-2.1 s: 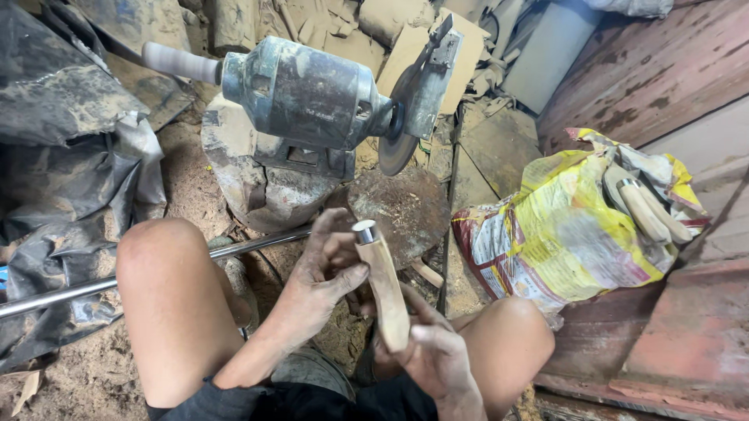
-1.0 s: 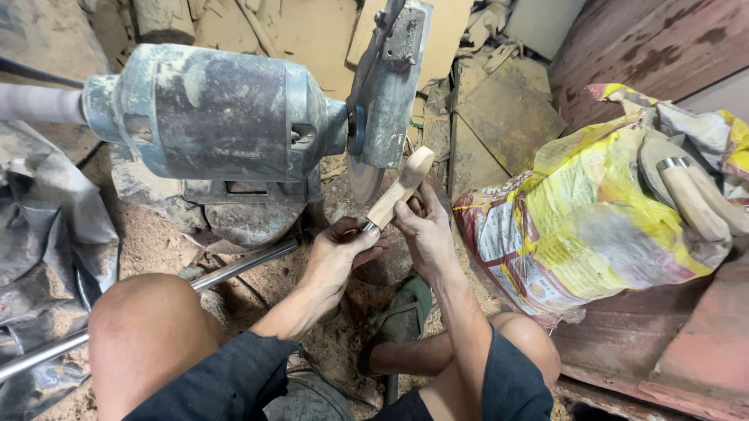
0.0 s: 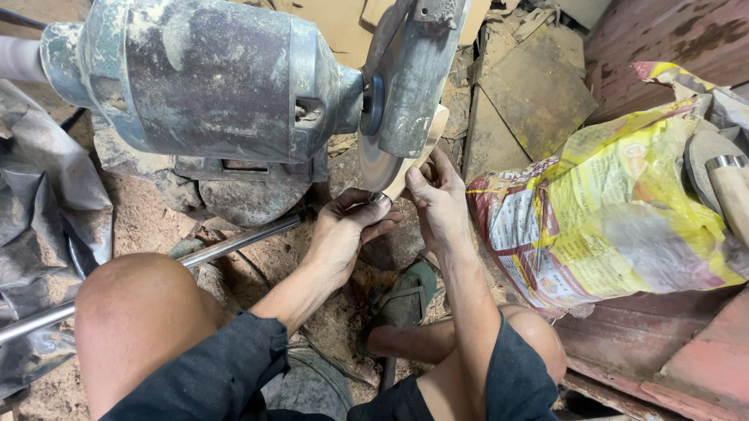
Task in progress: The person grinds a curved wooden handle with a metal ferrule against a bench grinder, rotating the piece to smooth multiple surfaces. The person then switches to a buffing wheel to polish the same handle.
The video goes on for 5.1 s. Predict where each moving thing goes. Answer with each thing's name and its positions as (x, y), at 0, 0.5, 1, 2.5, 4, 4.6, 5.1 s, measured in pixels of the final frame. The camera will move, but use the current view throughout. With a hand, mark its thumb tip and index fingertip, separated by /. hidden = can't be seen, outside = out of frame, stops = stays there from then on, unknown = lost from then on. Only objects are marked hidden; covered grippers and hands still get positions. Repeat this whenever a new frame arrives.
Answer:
curved wooden handle with metal ferrule: (413, 161) (412, 164) (400, 174) (411, 174) (391, 190) (368, 208) (400, 208)
left hand: (381, 204)/(383, 199) (381, 206)/(383, 200) (372, 215)/(375, 211) (379, 218)/(382, 210) (368, 223)/(370, 218) (342, 250)/(343, 238) (369, 253)/(361, 246)
right hand: (411, 168)/(416, 138) (408, 172)/(415, 141) (400, 180)/(406, 151) (413, 187)/(421, 158) (397, 190)/(403, 164) (374, 218)/(383, 183) (403, 222)/(402, 197)

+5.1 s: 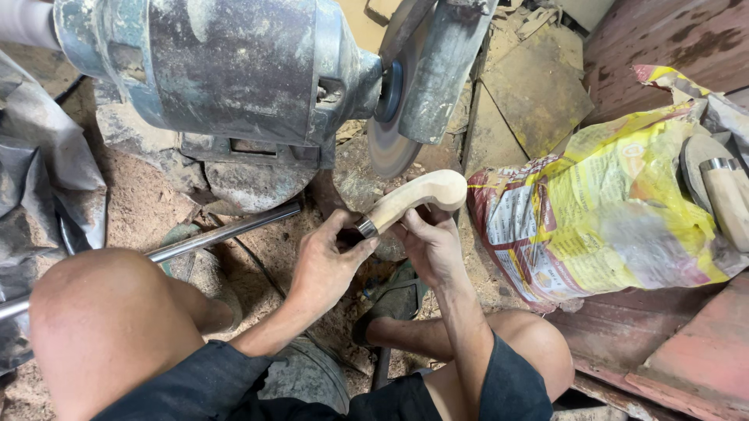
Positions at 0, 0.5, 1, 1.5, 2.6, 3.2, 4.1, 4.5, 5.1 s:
curved wooden handle with metal ferrule: (410, 196) (422, 182) (428, 158) (425, 156) (379, 188) (398, 205) (419, 187) (426, 179) (430, 158)
left hand: (378, 239)/(369, 232) (382, 226)/(379, 217) (390, 196)/(394, 190) (389, 192)/(394, 188) (350, 220)/(354, 216) (357, 251)/(347, 236) (381, 223)/(385, 217) (386, 216)/(391, 206) (389, 191)/(394, 193)
right hand: (412, 210)/(410, 186) (425, 196)/(429, 170) (429, 167)/(436, 144) (424, 164)/(433, 143) (384, 194)/(391, 169) (395, 223)/(395, 197) (425, 200)/(432, 174) (432, 192)/(437, 169) (431, 172)/(436, 150)

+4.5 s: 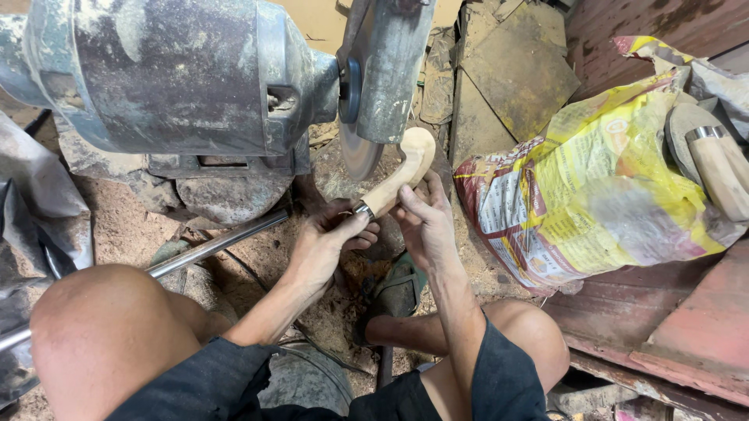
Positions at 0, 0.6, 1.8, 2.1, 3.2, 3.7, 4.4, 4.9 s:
curved wooden handle with metal ferrule: (400, 177) (402, 156) (367, 184) (366, 192) (339, 245) (329, 252) (327, 261) (316, 262)
left hand: (362, 217)/(368, 207) (362, 193)/(370, 194) (328, 213)/(336, 210) (321, 225)/(330, 216) (292, 228)/(296, 200) (291, 226)/(304, 208) (291, 232)/(295, 221) (279, 244)/(293, 234)
right hand: (406, 190)/(412, 166) (402, 170)/(409, 147) (365, 190)/(377, 169) (360, 207)/(375, 182) (344, 276)/(367, 252) (343, 291)/(344, 272) (362, 315)/(333, 291) (343, 300)/(325, 294)

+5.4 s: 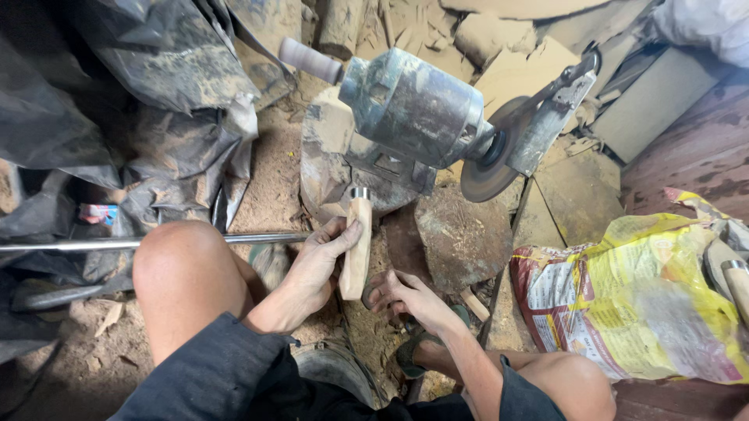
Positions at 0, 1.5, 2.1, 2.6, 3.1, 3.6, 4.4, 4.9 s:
curved wooden handle with metal ferrule: (357, 243) hidden (292, 82) (244, 97) (263, 125) (299, 144) (318, 141) (313, 112)
blue-gray bench grinder: (415, 111) (422, 112) (411, 114) (420, 90) (371, 56) stops
left hand: (355, 224)/(362, 225) (306, 72)/(300, 61) (307, 88)/(296, 76) (256, 117)/(241, 98) (243, 138)/(242, 97) (278, 108)/(306, 122) (294, 92)/(310, 116) (294, 93)/(307, 121)
right hand: (386, 270)/(370, 282) (428, 175)/(418, 175) (418, 173)/(410, 186) (425, 160)/(441, 167) (280, 130)/(261, 144) (309, 142)/(287, 153) (317, 132)/(302, 135) (319, 126)/(308, 133)

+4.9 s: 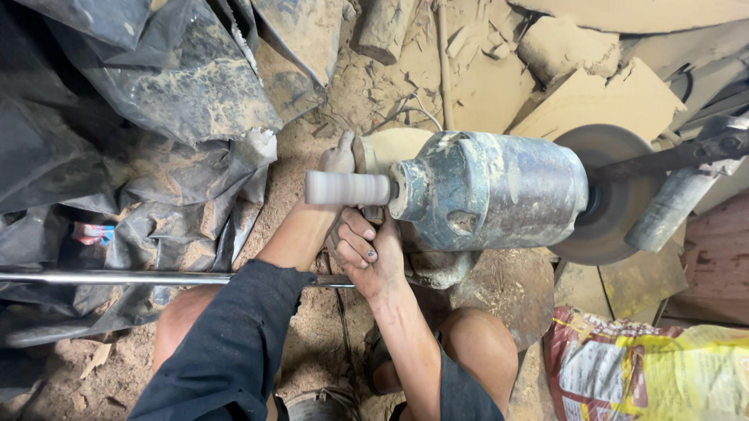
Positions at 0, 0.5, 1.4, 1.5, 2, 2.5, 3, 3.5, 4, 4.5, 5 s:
curved wooden handle with metal ferrule: (367, 166) (365, 169) (364, 234) (365, 237) (365, 250) (363, 237) (364, 225) (361, 170) (364, 166) (363, 164) (363, 216)
left hand: (345, 132)/(355, 161) (344, 133)/(357, 162) (346, 186)/(362, 190) (344, 183)/(357, 186) (344, 201)/(371, 204) (346, 193)/(362, 187) (348, 177)/(363, 177) (335, 128)/(358, 136) (339, 124)/(359, 134) (342, 121)/(361, 132) (347, 160)/(360, 168)
right hand: (377, 199)/(364, 211) (375, 199)/(357, 207) (378, 248)/(349, 271) (378, 251)/(348, 276) (375, 265)/(351, 298) (373, 255)/(348, 280) (374, 236)/(349, 261) (377, 197)/(345, 214) (381, 197)/(346, 202) (380, 196)/(348, 199) (380, 229)/(348, 246)

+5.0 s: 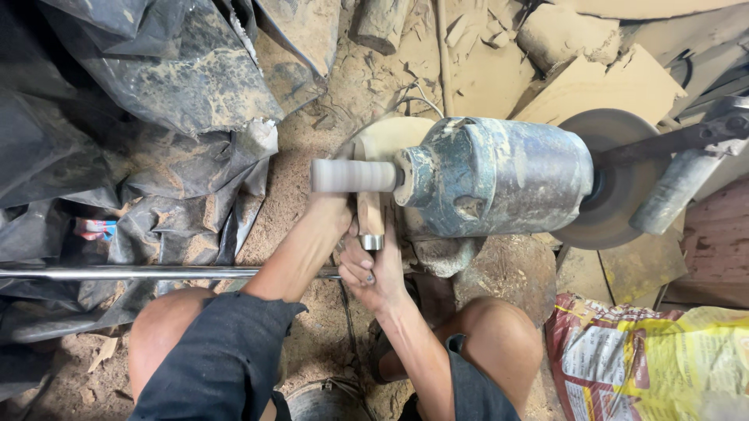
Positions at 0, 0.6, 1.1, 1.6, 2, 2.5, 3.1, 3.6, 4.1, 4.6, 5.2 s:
curved wooden handle with metal ferrule: (369, 203) (363, 205) (371, 155) (370, 158) (369, 159) (370, 166) (373, 199) (374, 207) (371, 161) (374, 212) (369, 213)
left hand: (351, 148)/(364, 156) (345, 154)/(367, 164) (351, 124)/(372, 139) (346, 121)/(368, 137) (344, 121)/(367, 136) (346, 129)/(369, 141) (347, 141)/(371, 151) (351, 143)/(375, 150) (346, 117)/(375, 130) (351, 162)/(373, 180) (358, 168)/(372, 177)
right hand: (386, 216)/(354, 233) (382, 231)/(349, 229) (384, 208)/(380, 207) (384, 208)/(380, 209) (383, 207)/(376, 205) (386, 218)/(372, 211) (388, 226)/(357, 210) (390, 233)/(365, 224) (389, 204)/(378, 206) (389, 240)/(357, 235) (389, 219)/(354, 232)

